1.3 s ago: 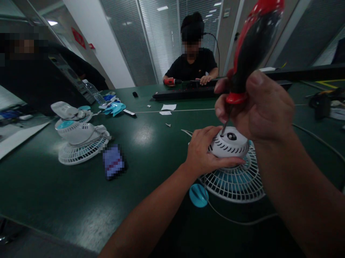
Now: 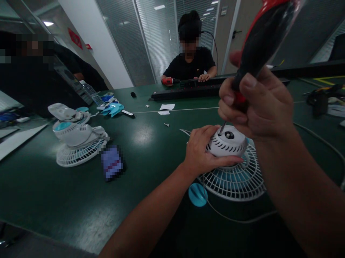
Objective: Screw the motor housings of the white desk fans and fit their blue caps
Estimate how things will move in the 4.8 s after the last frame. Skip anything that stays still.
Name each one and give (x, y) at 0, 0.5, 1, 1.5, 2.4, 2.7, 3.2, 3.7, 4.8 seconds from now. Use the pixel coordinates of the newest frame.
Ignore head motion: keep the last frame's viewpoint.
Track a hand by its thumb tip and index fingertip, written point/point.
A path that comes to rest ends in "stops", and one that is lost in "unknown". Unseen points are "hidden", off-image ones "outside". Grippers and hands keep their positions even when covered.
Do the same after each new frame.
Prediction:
red and black screwdriver: (253, 57) (246, 58) (247, 59) (253, 59) (252, 60) (245, 60) (255, 60) (246, 59) (244, 60)
right hand: (245, 75)/(235, 67) (244, 76)/(235, 77) (244, 66)/(221, 67) (232, 90)/(243, 78) (233, 86)/(242, 77) (256, 63)/(220, 67) (233, 87)/(240, 79) (250, 68)/(222, 72) (250, 69)/(225, 75)

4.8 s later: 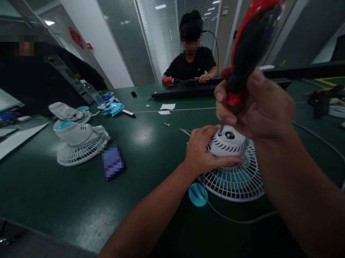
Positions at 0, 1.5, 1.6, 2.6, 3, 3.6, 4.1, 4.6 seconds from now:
red and black screwdriver: (245, 61) (250, 58) (252, 57) (249, 57) (258, 60) (242, 61) (241, 60) (249, 62)
left hand: (244, 167)/(222, 128) (241, 168)/(211, 130) stops
right hand: (250, 70)/(226, 76) (242, 74)/(234, 60) (242, 74)/(235, 60) (256, 66)/(230, 69) (238, 83)/(239, 78) (238, 82)/(228, 79) (245, 78)/(219, 75) (250, 76)/(232, 68)

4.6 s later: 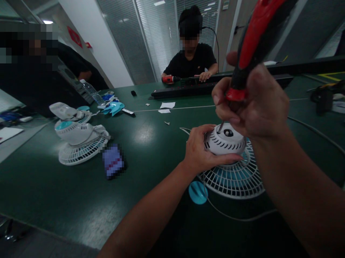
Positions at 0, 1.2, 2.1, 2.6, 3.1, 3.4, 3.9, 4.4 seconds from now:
red and black screwdriver: (248, 56) (243, 56) (253, 58) (240, 57) (243, 56) (250, 57) (240, 54) (253, 48)
right hand: (249, 71)/(231, 64) (237, 76)/(228, 78) (221, 90)/(241, 79) (236, 74)/(228, 74) (251, 66)/(222, 68) (228, 85)/(241, 74) (241, 69)/(223, 61) (258, 55)/(235, 59)

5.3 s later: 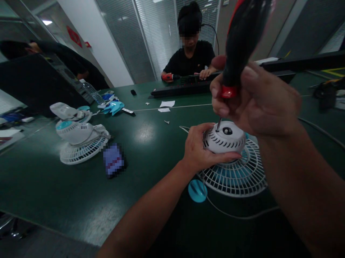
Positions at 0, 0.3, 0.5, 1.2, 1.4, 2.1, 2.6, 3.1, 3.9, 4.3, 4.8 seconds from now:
red and black screwdriver: (238, 53) (239, 55) (247, 55) (242, 54) (232, 53) (233, 54) (261, 54) (255, 54) (236, 53) (247, 55) (252, 55)
right hand: (242, 65)/(219, 68) (220, 88)/(233, 72) (219, 87)/(244, 66) (231, 75)/(229, 74) (236, 67)/(215, 77) (237, 73)/(219, 69) (231, 83)/(228, 46) (222, 79)/(249, 66) (241, 55)/(222, 62) (227, 74)/(244, 61) (223, 79)/(246, 66)

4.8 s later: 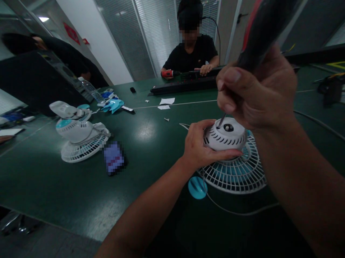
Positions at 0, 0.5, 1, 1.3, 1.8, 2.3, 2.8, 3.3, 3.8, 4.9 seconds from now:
red and black screwdriver: (256, 44) (242, 47) (235, 41) (243, 32) (244, 34) (241, 44) (243, 52) (240, 51) (244, 50) hidden
right hand: (223, 71)/(249, 57) (226, 71)/(232, 66) (233, 63)/(224, 61) (245, 53)/(224, 51) (256, 46)/(228, 51) (246, 55)/(235, 48) (241, 52)/(234, 52) (246, 59)/(234, 56) (235, 62)/(239, 58) (242, 55)/(241, 48)

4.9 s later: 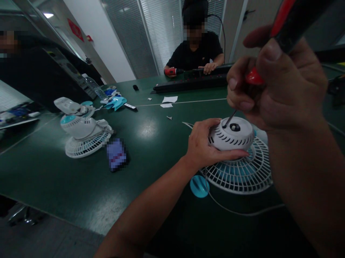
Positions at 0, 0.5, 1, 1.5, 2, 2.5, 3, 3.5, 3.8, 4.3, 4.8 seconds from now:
red and black screwdriver: hidden (283, 121) (283, 134) (281, 145) (281, 151) stops
round blue fan cap: (199, 186) (199, 186) (199, 186) (201, 187) (214, 145) (240, 125) (240, 125) (239, 126) (237, 127) (238, 128) (240, 122)
left hand: (248, 160)/(220, 122) (248, 158)/(219, 123) (212, 132)/(209, 125) (201, 192)/(200, 185) (211, 147)/(206, 146) (239, 123)/(230, 125) (237, 122)/(234, 121) (238, 122)/(233, 124) (236, 126)/(241, 127) (245, 127)/(233, 125) (250, 122)/(229, 125)

